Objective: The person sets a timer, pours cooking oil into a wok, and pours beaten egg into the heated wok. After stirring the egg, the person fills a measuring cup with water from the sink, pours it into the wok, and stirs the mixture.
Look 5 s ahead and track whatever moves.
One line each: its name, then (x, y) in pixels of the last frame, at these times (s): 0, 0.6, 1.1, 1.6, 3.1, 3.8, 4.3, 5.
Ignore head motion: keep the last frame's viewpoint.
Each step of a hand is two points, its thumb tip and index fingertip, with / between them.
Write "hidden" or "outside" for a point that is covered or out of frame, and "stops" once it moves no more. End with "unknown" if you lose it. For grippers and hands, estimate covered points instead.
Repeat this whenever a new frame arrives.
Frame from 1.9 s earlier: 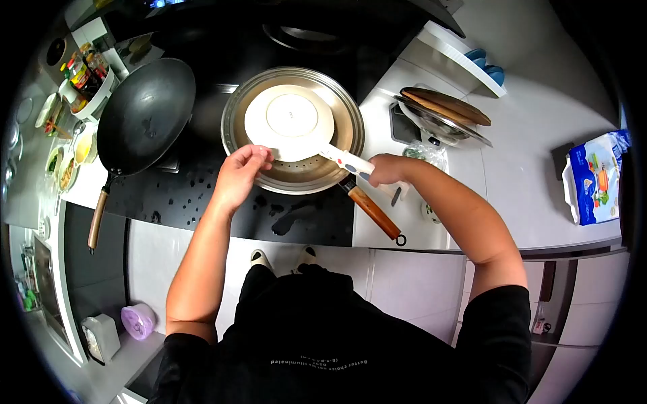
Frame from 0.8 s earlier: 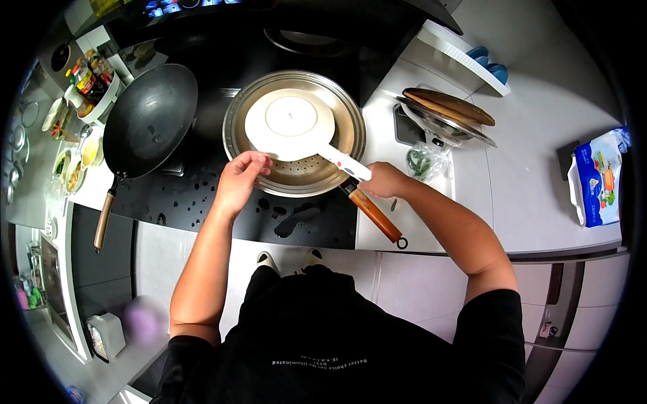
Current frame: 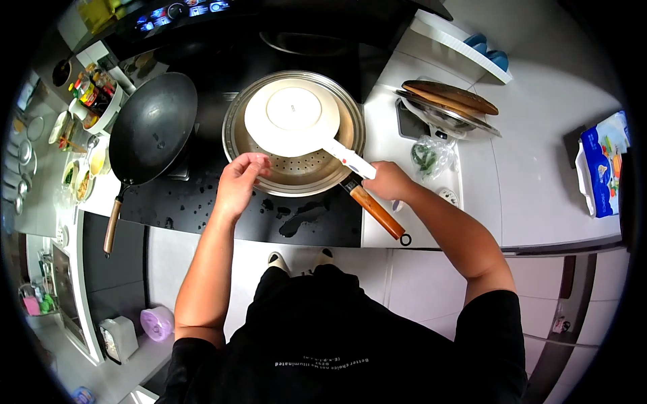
white plate: (292, 117) (352, 98) (359, 109) (328, 84) (297, 124) (293, 131) (297, 133) (284, 131)
white plate gripper tongs: (349, 159) (400, 159) (404, 173) (383, 147) (358, 161) (357, 159) (371, 147) (404, 197)
left hand: (261, 157)/(268, 162) (304, 167)/(308, 171) (311, 176)/(315, 178) (269, 168)/(275, 172) (257, 171)/(264, 174) (264, 170)/(270, 174) (258, 170)/(265, 174) (352, 183)/(354, 185)
right hand: (365, 184)/(367, 176) (405, 188)/(408, 184) (410, 199)/(413, 194) (389, 176)/(394, 174) (376, 183)/(377, 176) (380, 180)/(385, 177) (395, 166)/(402, 160) (411, 219)/(416, 206)

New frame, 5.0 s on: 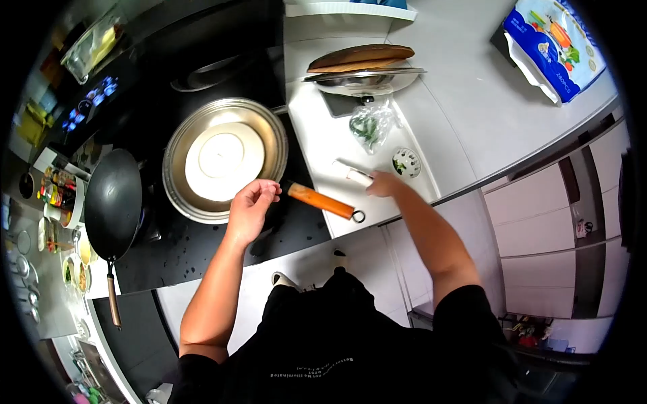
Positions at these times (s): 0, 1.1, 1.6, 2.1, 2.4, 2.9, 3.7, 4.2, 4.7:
white plate gripper tongs: (356, 175) (347, 164) stops
domed steel lid with black knob: (364, 82) (364, 84) (380, 87) (355, 90) (232, 118) (221, 154) (220, 158) stops
stove control knob: hidden hidden hidden hidden hidden hidden hidden (240, 270) (255, 264)
left hand: (271, 186)/(277, 187) (328, 151)/(327, 152) (320, 153)/(322, 151) (236, 199)/(242, 197) (172, 259)/(177, 256) (170, 282)/(175, 278) (173, 245)/(179, 242) (219, 278)/(224, 277) (227, 306)/(231, 306)
right hand: (369, 193)/(372, 179) (365, 101)/(363, 98) (387, 107)/(385, 102) (361, 140)/(371, 128) (288, 155)/(297, 120) (213, 144)/(200, 127) (200, 145)/(186, 125) (242, 267)/(243, 263) (263, 261)/(251, 266)

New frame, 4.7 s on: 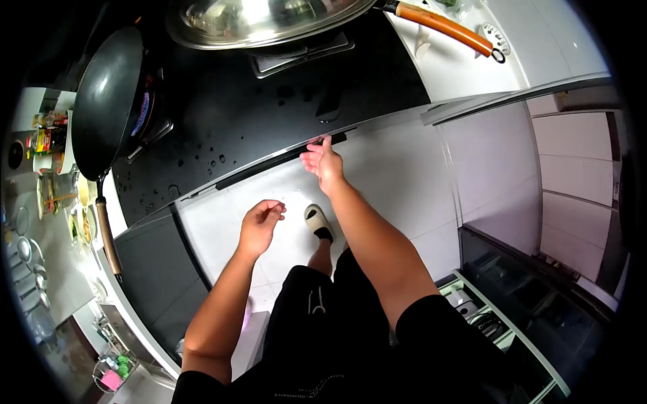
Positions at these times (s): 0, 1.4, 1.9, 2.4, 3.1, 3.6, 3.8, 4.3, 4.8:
white plate gripper tongs: (425, 37) (425, 37) (425, 37) (425, 37) (425, 37) (433, 23) outside outside hidden
stove control knob: (316, 142) (320, 145) (317, 141) (329, 179) hidden hidden hidden hidden hidden
left hand: (278, 207)/(284, 208) (305, 230)/(309, 228) (291, 231)/(296, 230) (272, 221)/(281, 218) outside outside outside unknown
right hand: (327, 138)/(307, 149) (325, 139)/(321, 144) (324, 138)/(314, 150) (451, 156)/(440, 174) (439, 19)/(455, 12) (447, 40)/(450, 22) outside unknown

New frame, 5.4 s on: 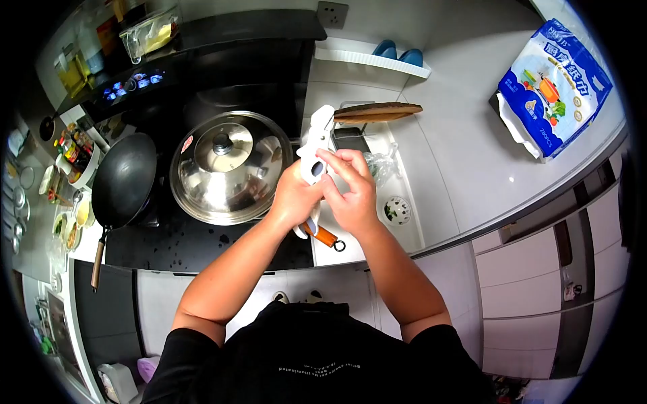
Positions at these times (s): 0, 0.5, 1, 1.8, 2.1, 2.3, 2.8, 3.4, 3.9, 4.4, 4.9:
white plate gripper tongs: (316, 160) (309, 133) (383, 40) (363, 47) stops
left hand: (329, 178)/(328, 170) (320, 135)/(323, 132) (367, 78)/(363, 73) (259, 147)/(260, 137) (155, 334)/(148, 325) outside unknown
right hand: (327, 178)/(322, 153) (327, 188)/(344, 151) (401, 62)/(397, 40) (286, 106)/(297, 110) (155, 308)/(164, 297) outside unknown

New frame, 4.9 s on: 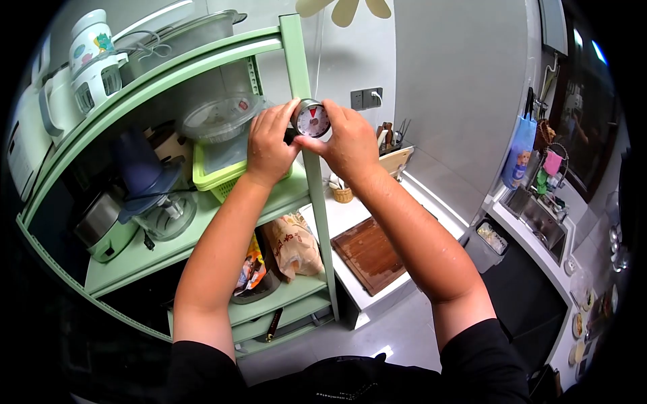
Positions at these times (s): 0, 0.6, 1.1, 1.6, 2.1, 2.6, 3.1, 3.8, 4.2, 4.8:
left hand: (301, 133)/(297, 101) (305, 188)/(287, 157) (358, 279)/(358, 265) (500, 312)/(505, 305) (555, 349)/(552, 350) (557, 388)/(558, 383) unknown
right hand: (303, 141)/(327, 109) (325, 183)/(354, 142) (394, 279)/(405, 266) (521, 338)/(523, 337) (539, 400)/outside unknown

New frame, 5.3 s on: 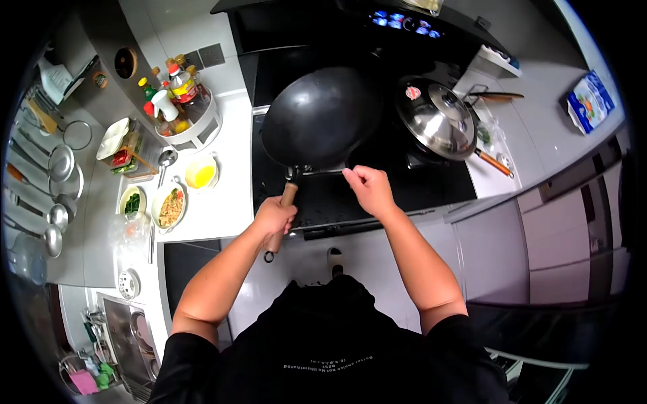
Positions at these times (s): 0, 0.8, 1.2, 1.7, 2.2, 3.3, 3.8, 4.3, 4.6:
black wok with wooden handle: (321, 118) (336, 111) (331, 110) (326, 109) stops
left hand: (297, 209)/(293, 210) (355, 210)/(351, 213) (358, 198)/(356, 206) (348, 194)/(353, 197) (347, 197)/(351, 196) (347, 194)/(352, 198) (348, 195)/(352, 198) (347, 195)/(351, 199) (356, 194)/(355, 199)
right hand: (346, 171)/(361, 186) (371, 203)/(374, 213) (357, 193)/(360, 211) (347, 194)/(338, 195) (343, 193)/(335, 193) (341, 196)/(337, 194) (341, 196)/(336, 195) (340, 197)/(335, 194) (349, 191)/(335, 197)

